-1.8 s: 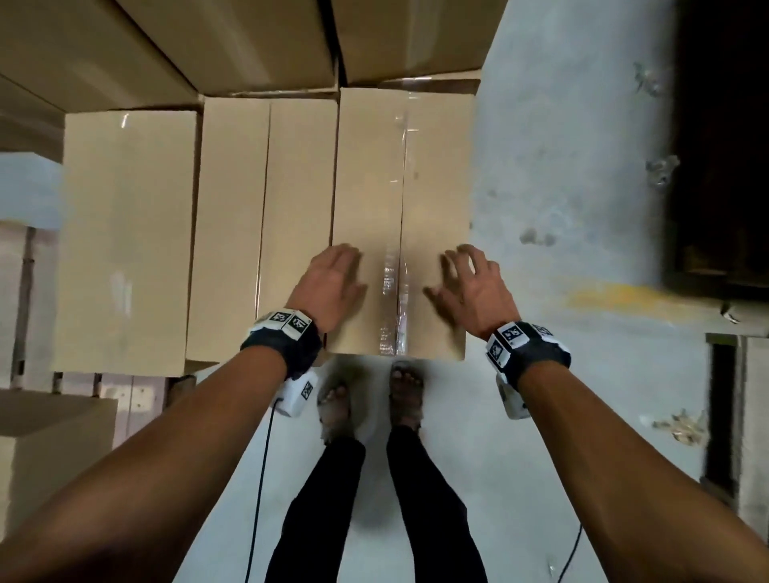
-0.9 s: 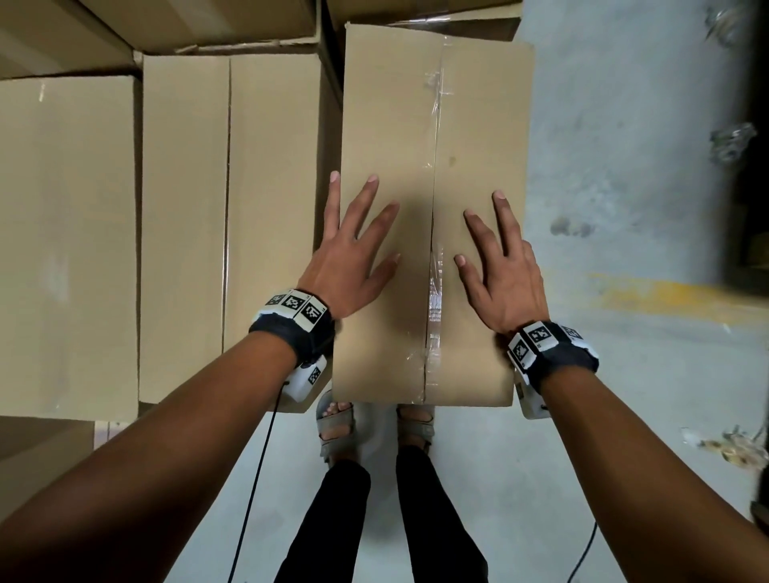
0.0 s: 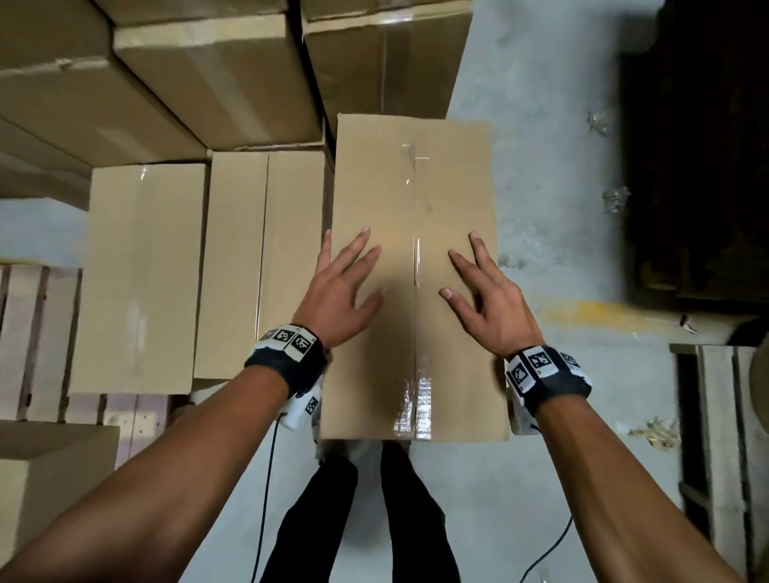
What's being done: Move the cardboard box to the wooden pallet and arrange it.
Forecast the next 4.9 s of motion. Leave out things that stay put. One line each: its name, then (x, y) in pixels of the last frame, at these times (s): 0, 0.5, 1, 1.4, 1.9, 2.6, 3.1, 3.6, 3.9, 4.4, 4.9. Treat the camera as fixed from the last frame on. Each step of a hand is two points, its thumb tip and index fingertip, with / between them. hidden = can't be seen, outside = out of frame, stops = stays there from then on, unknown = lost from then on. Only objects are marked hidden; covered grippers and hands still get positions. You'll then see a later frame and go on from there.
taped cardboard box: (415, 276) (373, 306) (90, 361) outside outside outside outside outside outside outside outside
left hand: (382, 288)/(376, 248) (295, 358)/(266, 260) outside outside outside outside outside outside outside outside (49, 451)/outside
right hand: (448, 290)/(455, 254) (439, 353)/(448, 249) outside outside outside outside outside outside outside outside (47, 400)/outside

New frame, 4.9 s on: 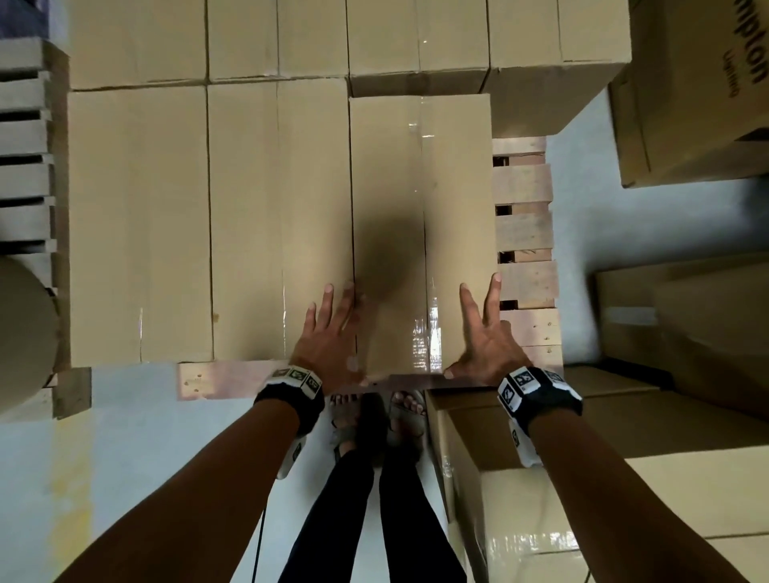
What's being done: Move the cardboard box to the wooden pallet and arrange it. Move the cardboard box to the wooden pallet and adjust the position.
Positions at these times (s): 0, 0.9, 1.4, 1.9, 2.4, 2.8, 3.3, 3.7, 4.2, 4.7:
taped cardboard box: (424, 234) (424, 215) (422, 215) (407, 197) stops
taped cardboard box: (619, 529) (619, 529) (619, 529) (619, 529) (619, 529) (642, 524) (633, 511) (634, 513) (643, 539) (705, 495)
left hand: (372, 382)/(357, 296) (361, 356)/(357, 292) (358, 357)/(357, 294) (466, 415)/(472, 384) (578, 541)/(601, 510) (632, 522)/(674, 503) (629, 495)/(672, 477) (626, 494)/(668, 478) (623, 504)/(662, 486) (654, 448)/(700, 408)
right hand: (444, 385)/(465, 283) (458, 364)/(461, 284) (462, 360)/(464, 289) (541, 454)/(548, 414) outside outside outside (631, 570)/(674, 580) outside outside

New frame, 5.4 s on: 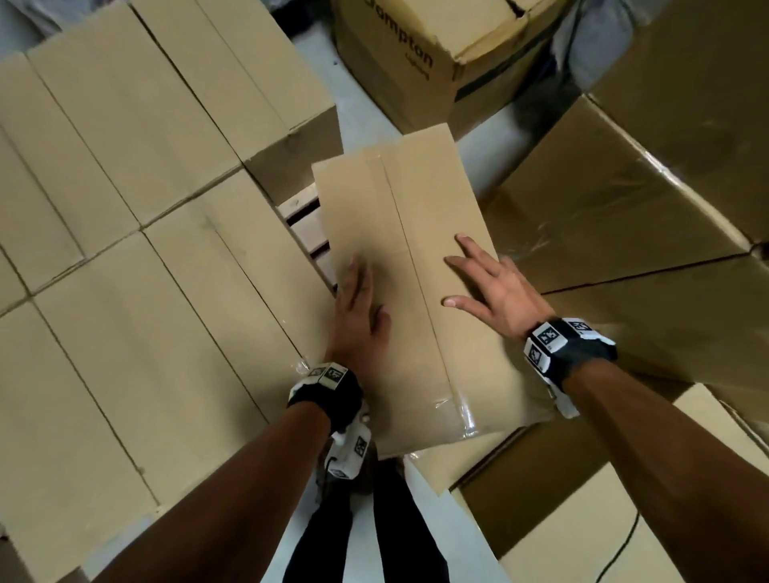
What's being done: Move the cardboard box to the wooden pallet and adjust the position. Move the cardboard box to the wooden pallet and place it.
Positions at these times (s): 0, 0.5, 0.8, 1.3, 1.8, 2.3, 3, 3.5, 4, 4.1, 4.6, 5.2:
taped cardboard box: (421, 288) (389, 245) (370, 245) (363, 243) (357, 228) (356, 220) (347, 217) stops
taped cardboard box: (625, 517) (625, 517) (625, 517) (625, 517) (625, 517) (625, 517) (625, 517) (625, 517) (628, 505) (622, 498) (614, 488) (633, 561)
left hand: (381, 309)/(366, 268) (358, 274)/(330, 240) (345, 283)/(325, 254) (395, 372)/(359, 312) (389, 362)/(354, 314) (378, 354)/(352, 313) (377, 365)/(369, 341) (489, 487)/(495, 462) (594, 536)/(610, 506) (597, 529)/(618, 503) (603, 514)/(636, 489) outside/(673, 574)
right hand: (447, 299)/(450, 259) (405, 257)/(404, 220) (385, 257)/(384, 221) (425, 301)/(453, 265) (426, 306)/(451, 270) (420, 300)/(442, 264) (435, 386)/(440, 356) (556, 543)/(574, 519) outside outside/(684, 575) (647, 565)/(686, 549) outside

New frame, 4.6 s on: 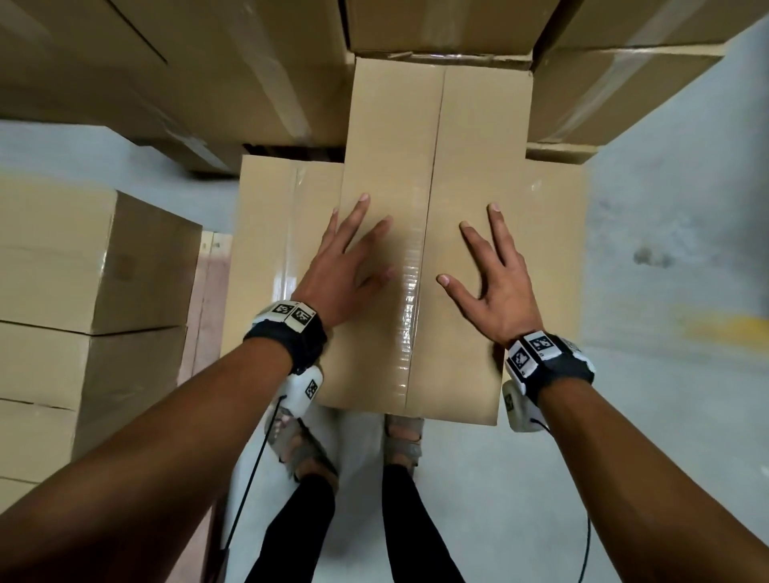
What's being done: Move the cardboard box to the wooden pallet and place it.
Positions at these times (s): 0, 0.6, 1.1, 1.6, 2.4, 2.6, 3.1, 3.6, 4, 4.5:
taped cardboard box: (427, 238) (437, 283) (310, 409) hidden hidden hidden hidden outside outside outside
left hand: (386, 270)/(385, 218) (387, 327)/(383, 261) unknown
right hand: (444, 275)/(467, 226) (475, 334)/(500, 267) unknown

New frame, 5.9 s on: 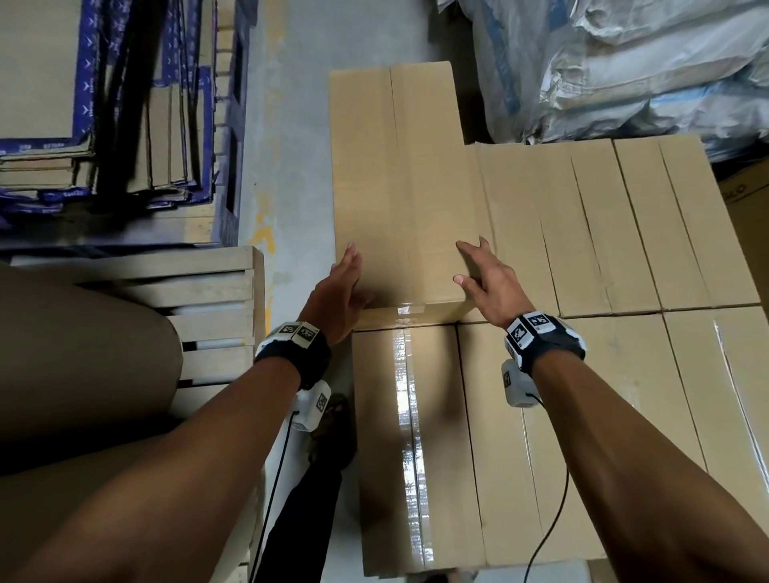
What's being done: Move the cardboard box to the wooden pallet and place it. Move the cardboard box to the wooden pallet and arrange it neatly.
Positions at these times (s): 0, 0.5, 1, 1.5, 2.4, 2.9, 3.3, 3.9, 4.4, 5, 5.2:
taped cardboard box: (402, 186) (407, 187) (402, 189) (390, 188) (385, 187) (407, 292) stops
left hand: (366, 301)/(358, 256) (364, 303)/(359, 257) (359, 306)/(362, 261) (400, 305)/(387, 270) (387, 311)/(386, 272) (486, 507)/(477, 470) outside outside outside outside outside
right hand: (459, 278)/(460, 244) (461, 282)/(463, 247) (462, 280)/(461, 250) (468, 322)/(463, 279) (484, 329)/(467, 283) (591, 538)/(580, 497) outside outside outside outside outside

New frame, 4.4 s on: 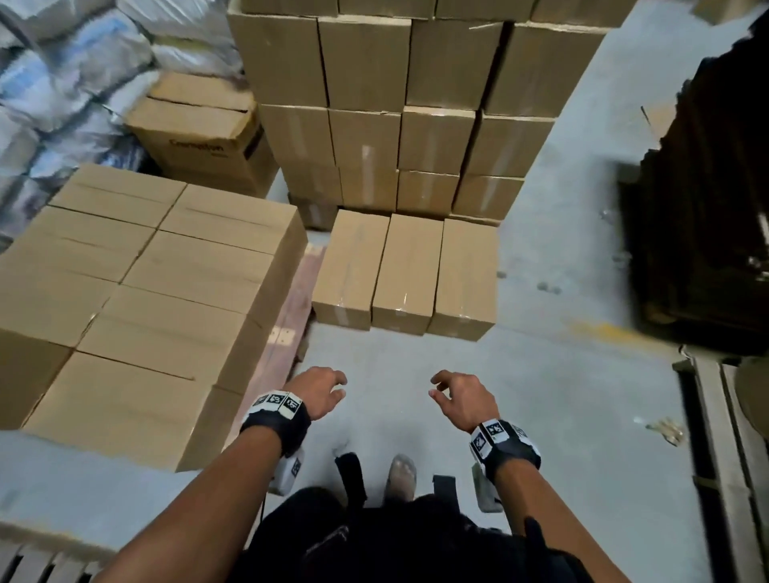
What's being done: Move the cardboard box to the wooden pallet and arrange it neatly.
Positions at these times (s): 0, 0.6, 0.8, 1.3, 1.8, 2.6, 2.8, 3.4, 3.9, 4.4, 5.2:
taped cardboard box: (352, 262) (352, 262) (352, 262) (352, 262) (352, 262) (354, 259) (357, 263) (364, 267) (357, 251) (336, 191) (190, 268)
left hand: (342, 388)/(342, 379) (348, 283)/(349, 277) (329, 248)/(334, 240) (316, 229)/(321, 217) (327, 262)/(328, 252) (340, 261)/(341, 245) (341, 267)/(344, 249) (352, 270)/(352, 256) (342, 251)/(342, 237) (314, 187)/(312, 168) (138, 277)/(117, 249)
right hand: (432, 389)/(433, 382) (409, 285)/(411, 283) (383, 257)/(386, 250) (361, 238)/(367, 229) (358, 263)/(363, 254) (361, 262)/(369, 255) (363, 263)/(372, 254) (370, 269)/(379, 257) (366, 249)/(373, 237) (352, 188)/(360, 170) (220, 252)/(211, 215)

